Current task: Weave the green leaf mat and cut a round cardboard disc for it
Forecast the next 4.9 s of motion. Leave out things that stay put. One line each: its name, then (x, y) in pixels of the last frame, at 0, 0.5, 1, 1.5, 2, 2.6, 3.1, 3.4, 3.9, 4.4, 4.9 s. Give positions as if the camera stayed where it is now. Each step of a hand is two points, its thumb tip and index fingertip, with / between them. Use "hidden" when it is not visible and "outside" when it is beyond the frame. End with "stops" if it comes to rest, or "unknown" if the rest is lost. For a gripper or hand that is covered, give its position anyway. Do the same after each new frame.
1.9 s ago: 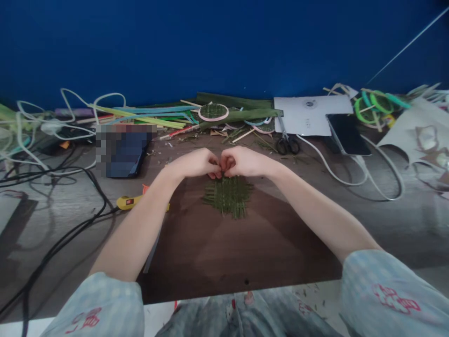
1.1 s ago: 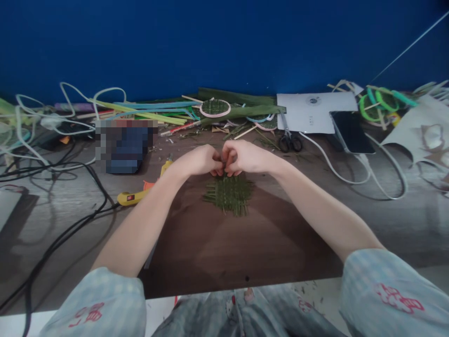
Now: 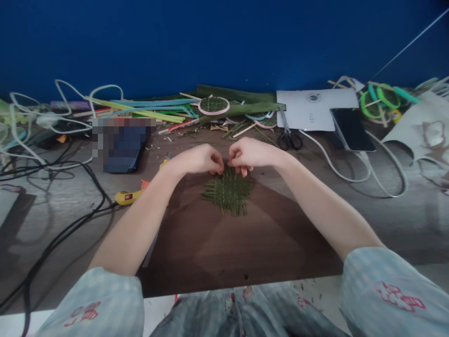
woven green leaf mat: (229, 190) (229, 189) (227, 189) (227, 191) (227, 187) (231, 184) stops
left hand: (219, 171)/(221, 175) (218, 172)/(220, 173) (217, 171)/(220, 173) (219, 171)/(220, 174) (214, 175)/(215, 166) (219, 181)/(216, 172) (220, 182)/(218, 172) stops
right hand: (230, 168)/(232, 166) (232, 173)/(236, 172) (227, 172)/(236, 177) (232, 176)/(238, 181) (230, 171)/(238, 175) (237, 172)/(236, 168) (257, 165)/(244, 164) (258, 167)/(244, 166) (259, 171)/(244, 167) (259, 171)/(245, 167) (235, 175)/(236, 173)

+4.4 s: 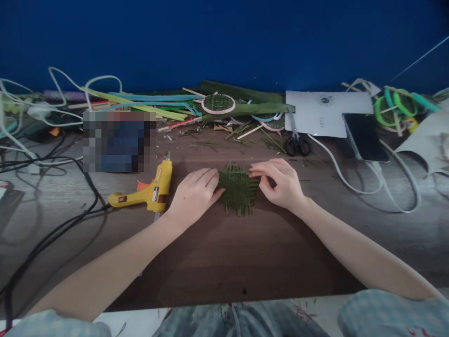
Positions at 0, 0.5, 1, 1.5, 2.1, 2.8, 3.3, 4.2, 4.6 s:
left hand: (221, 188)/(220, 177) (222, 189)/(221, 177) (219, 185)/(220, 177) (220, 184)/(222, 179) (222, 186)/(222, 177) (221, 184)/(223, 179) (225, 190)/(233, 182) (228, 177)/(230, 176) (228, 174)/(230, 178)
right hand: (264, 177)/(250, 173) (238, 180)/(239, 178) (238, 182)/(231, 172) (237, 183)/(229, 177) (238, 182)/(235, 176) (247, 174)/(243, 172) (246, 169)/(250, 173) (242, 172)/(250, 176) (234, 161)/(235, 168)

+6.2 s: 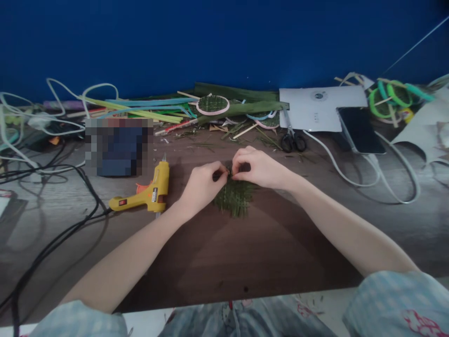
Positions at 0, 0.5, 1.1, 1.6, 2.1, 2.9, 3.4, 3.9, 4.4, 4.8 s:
left hand: (224, 176)/(227, 178) (226, 180)/(230, 176) (226, 181)/(228, 171) (226, 182)/(226, 172) (226, 181)/(227, 174) (226, 181)/(228, 173) (220, 180)/(222, 174) stops
right hand: (234, 176)/(237, 177) (233, 176)/(236, 172) (236, 171)/(241, 172) (237, 177)/(241, 170) stops

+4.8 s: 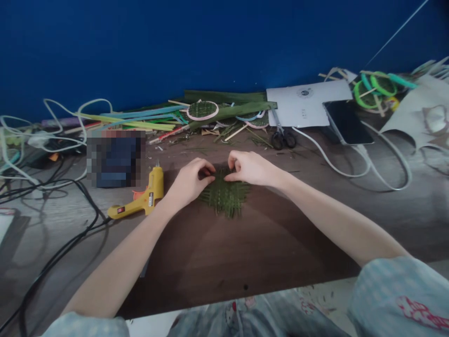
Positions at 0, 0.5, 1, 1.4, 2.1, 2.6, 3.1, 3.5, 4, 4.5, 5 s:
left hand: (212, 179)/(214, 174) (214, 179)/(213, 177) (212, 179)/(213, 177) (220, 183)/(224, 178) (223, 179)/(222, 178) (220, 178)/(223, 180) (219, 179)/(221, 182) (221, 182)/(222, 186) stops
right hand: (226, 181)/(232, 170) (230, 175)/(233, 172) (232, 177)/(233, 172) (232, 176)/(233, 171) (221, 176)/(224, 166) (234, 170)/(230, 170) (236, 175)/(230, 174) (235, 175)/(229, 174) (233, 178)/(230, 174) (230, 173)/(229, 173) (232, 172)/(229, 173)

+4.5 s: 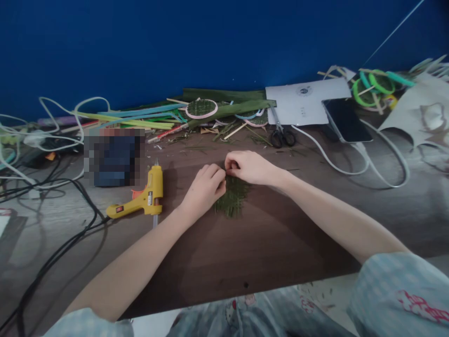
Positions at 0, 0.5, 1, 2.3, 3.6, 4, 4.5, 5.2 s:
left hand: (221, 180)/(223, 186) (222, 181)/(224, 186) (222, 181)/(224, 186) (219, 177)/(221, 180) (223, 181)/(228, 177) stops

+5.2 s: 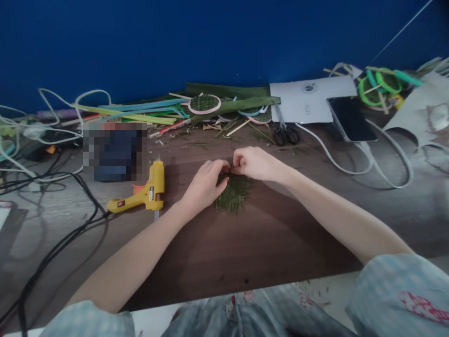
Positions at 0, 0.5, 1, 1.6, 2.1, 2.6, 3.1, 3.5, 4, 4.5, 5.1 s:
right hand: (233, 172)/(236, 170) (240, 171)/(239, 169) (242, 168)/(238, 165) (234, 164)/(228, 159) (236, 164)/(228, 158) (238, 171)/(234, 165) (235, 180)/(235, 167) (238, 173)/(235, 167) (239, 171)/(235, 167) (239, 172)/(234, 173) (237, 172)/(236, 174)

